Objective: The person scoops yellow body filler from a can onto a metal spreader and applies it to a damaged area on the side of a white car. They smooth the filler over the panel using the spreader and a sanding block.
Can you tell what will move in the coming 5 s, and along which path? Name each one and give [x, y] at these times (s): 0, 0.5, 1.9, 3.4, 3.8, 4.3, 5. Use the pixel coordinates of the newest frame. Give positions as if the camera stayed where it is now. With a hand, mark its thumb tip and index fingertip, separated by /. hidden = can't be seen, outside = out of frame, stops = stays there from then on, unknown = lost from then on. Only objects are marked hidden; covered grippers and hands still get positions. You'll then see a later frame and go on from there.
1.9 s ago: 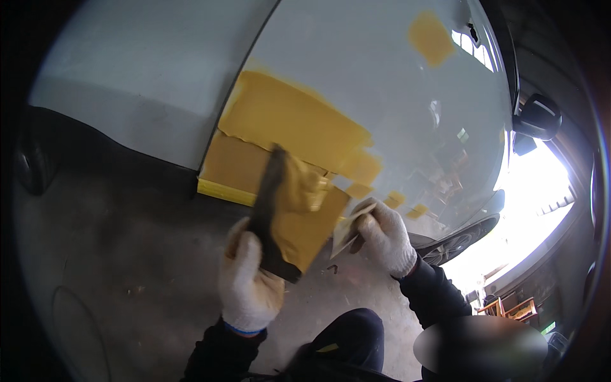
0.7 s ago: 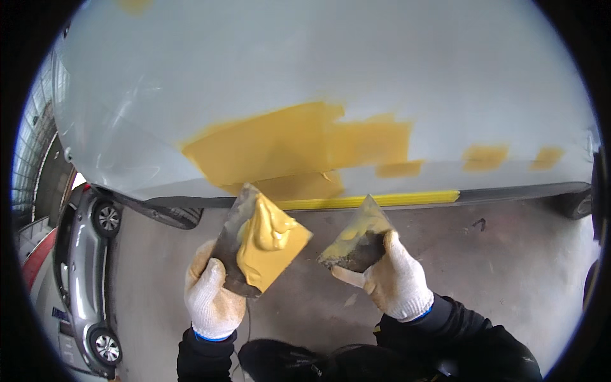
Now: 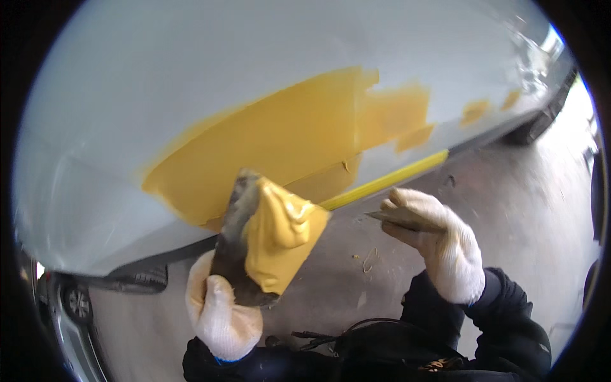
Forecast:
metal spreader with mound of yellow filler: [265, 239] [103, 235] [135, 217] [131, 216] [130, 215] [127, 213] [222, 285]
thin metal spreader with filler smears: [405, 221] [392, 245] [266, 157] [368, 123] [371, 150] [381, 120] [247, 304]
left hand: [206, 287]/[215, 238] [85, 249]/[88, 218] [102, 239]/[112, 214] [100, 234]/[110, 211] [99, 234]/[108, 212] [97, 230]/[106, 208] [182, 286]/[202, 262]
right hand: [450, 229]/[402, 201] [422, 248]/[405, 234] [248, 196]/[215, 175] [350, 155]/[335, 124] [348, 173]/[337, 142] [360, 147]/[357, 115] [271, 328]/[253, 282]

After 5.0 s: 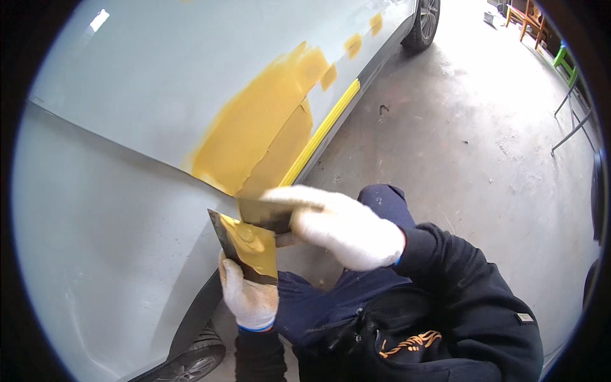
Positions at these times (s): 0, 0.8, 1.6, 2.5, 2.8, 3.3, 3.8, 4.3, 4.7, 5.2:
metal spreader with mound of yellow filler: [248, 246] [161, 260] [223, 243] [173, 241] [162, 226] [148, 231] [149, 235] [147, 235] [222, 223] [237, 175]
thin metal spreader with filler smears: [270, 214] [345, 137] [261, 248] [359, 117] [353, 130] [337, 99] [331, 97] [275, 172] [341, 159] [343, 159]
left hand: [217, 262]/[225, 237] [155, 275]/[152, 259] [198, 279]/[200, 260] [146, 256]/[151, 240] [137, 242]/[145, 226] [129, 245]/[135, 228] [130, 246]/[134, 229] [131, 246]/[136, 229] [199, 235]/[204, 217] [209, 205]/[213, 184]
right hand: [294, 218]/[268, 200] [358, 128]/[352, 121] [277, 271]/[254, 260] [364, 116]/[364, 108] [355, 132]/[354, 120] [339, 112]/[338, 96] [330, 109]/[331, 90] [272, 181]/[277, 163] [335, 173]/[340, 153] [337, 179]/[336, 156]

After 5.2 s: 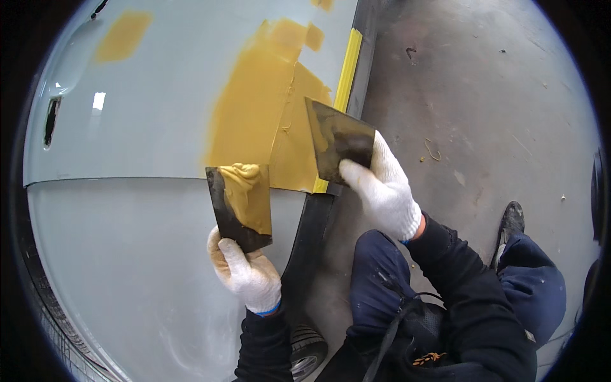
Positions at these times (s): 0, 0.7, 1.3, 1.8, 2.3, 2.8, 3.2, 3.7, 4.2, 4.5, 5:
metal spreader with mound of yellow filler: [241, 206] [172, 224] [203, 261] [201, 258] [201, 259] [200, 263] [198, 260] [200, 261] [198, 267] stops
thin metal spreader with filler smears: [340, 141] [337, 112] [303, 86] [283, 197] [325, 76] [300, 75] [282, 173] [334, 85] [308, 71] [290, 123] [336, 128]
left hand: [221, 244]/[220, 224] [166, 270]/[160, 247] [189, 286]/[187, 269] [187, 283]/[186, 266] [187, 282]/[187, 265] [187, 284]/[185, 268] [184, 281]/[184, 263] [186, 280]/[185, 264] [186, 286]/[184, 270] stops
right hand: [343, 168]/[330, 142] [338, 136]/[327, 112] [321, 107]/[308, 86] [289, 198]/[284, 189] [338, 91]/[328, 74] [315, 95]/[301, 74] [291, 177]/[281, 165] [343, 104]/[335, 81] [321, 91]/[305, 69] [308, 144]/[291, 121] [340, 139]/[335, 121]

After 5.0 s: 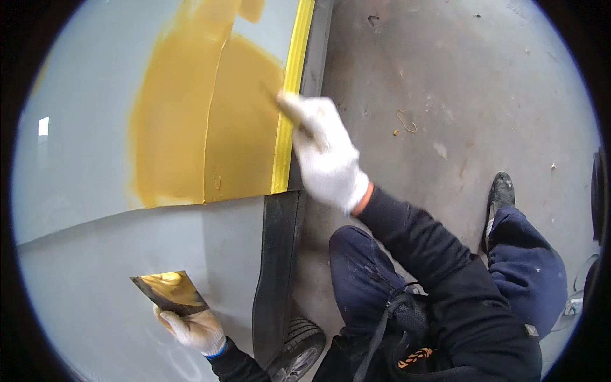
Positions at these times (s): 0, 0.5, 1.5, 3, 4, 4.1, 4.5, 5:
metal spreader with mound of yellow filler: [169, 292] [170, 294] [170, 293] [169, 299] [201, 280] [205, 286] [212, 301] [215, 303]
thin metal spreader with filler smears: [289, 111] [252, 44] [295, 111] [234, 225] [294, 110] [279, 61] [246, 46] [239, 92]
left hand: [161, 317]/[155, 296] [162, 316]/[157, 300] [162, 314]/[156, 296] [161, 318]/[154, 300] [199, 290]/[200, 273] [202, 301]/[202, 283] [209, 315]/[205, 297] [210, 316]/[213, 301]
right hand: [296, 125]/[287, 103] [272, 60]/[248, 39] [296, 132]/[288, 101] [246, 225]/[232, 214] [308, 128]/[284, 98] [296, 81]/[276, 50] [264, 62]/[238, 40] [262, 117]/[236, 89]

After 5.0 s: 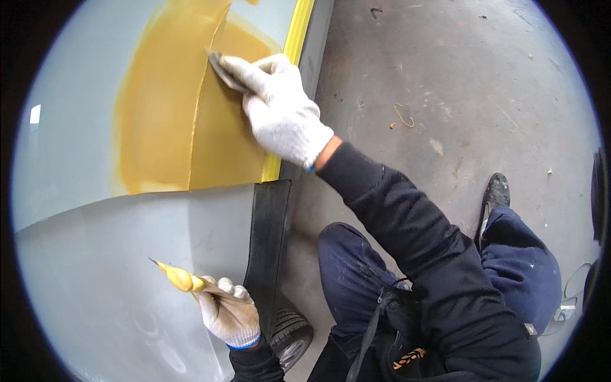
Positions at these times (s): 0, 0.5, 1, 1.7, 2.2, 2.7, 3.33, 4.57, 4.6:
metal spreader with mound of yellow filler: [196, 283] [192, 277] [218, 229] [199, 255] [177, 283] [193, 280] [206, 251] [219, 262] [220, 258]
thin metal spreader with filler smears: [231, 73] [230, 188] [233, 237] [270, 189] [296, 31] [252, 32] [264, 240] [260, 236] [266, 248]
left hand: [190, 295]/[194, 280] [187, 281]/[187, 267] [249, 247]/[239, 225] [207, 272]/[201, 255] [196, 292]/[188, 277] [208, 290]/[198, 275] [221, 260]/[207, 246] [228, 268]/[219, 252] [231, 265]/[224, 248]
right hand: [252, 97]/[229, 69] [249, 190]/[228, 183] [275, 242]/[216, 220] [303, 194]/[277, 187] [308, 42]/[295, 25] [262, 46]/[247, 21] [267, 219]/[243, 207] [269, 221]/[262, 217] [272, 237]/[264, 232]

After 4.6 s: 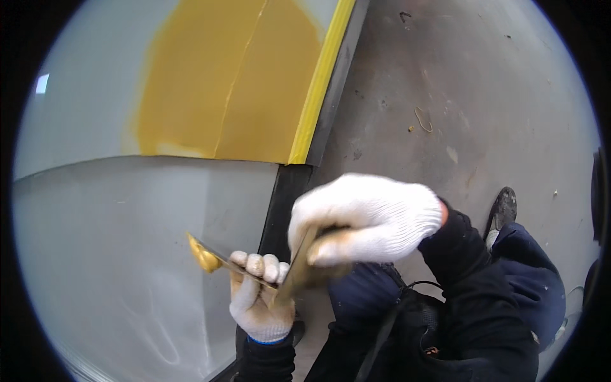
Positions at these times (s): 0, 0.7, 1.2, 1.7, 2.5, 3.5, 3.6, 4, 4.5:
metal spreader with mound of yellow filler: [234, 266] [212, 281] [204, 275] [202, 276] [205, 283] [261, 239] [273, 231] [294, 261] [280, 245]
thin metal spreader with filler smears: [305, 267] [373, 93] [338, 92] [329, 113] [325, 119] [344, 107] [353, 106] [414, 146] [418, 113]
left hand: [247, 275]/[239, 256] [222, 287]/[215, 275] [215, 283]/[207, 268] [213, 281]/[206, 270] [214, 287]/[208, 277] [258, 249]/[258, 233] [271, 242]/[267, 225] [287, 267]/[282, 255] [278, 256]/[270, 241]
right hand: [317, 256]/[301, 247] [391, 80]/[377, 71] [345, 74]/[338, 71] [337, 95]/[331, 95] [336, 104]/[323, 103] [352, 95]/[341, 83] [358, 93]/[350, 79] [414, 134]/[406, 112] [423, 95]/[412, 78]

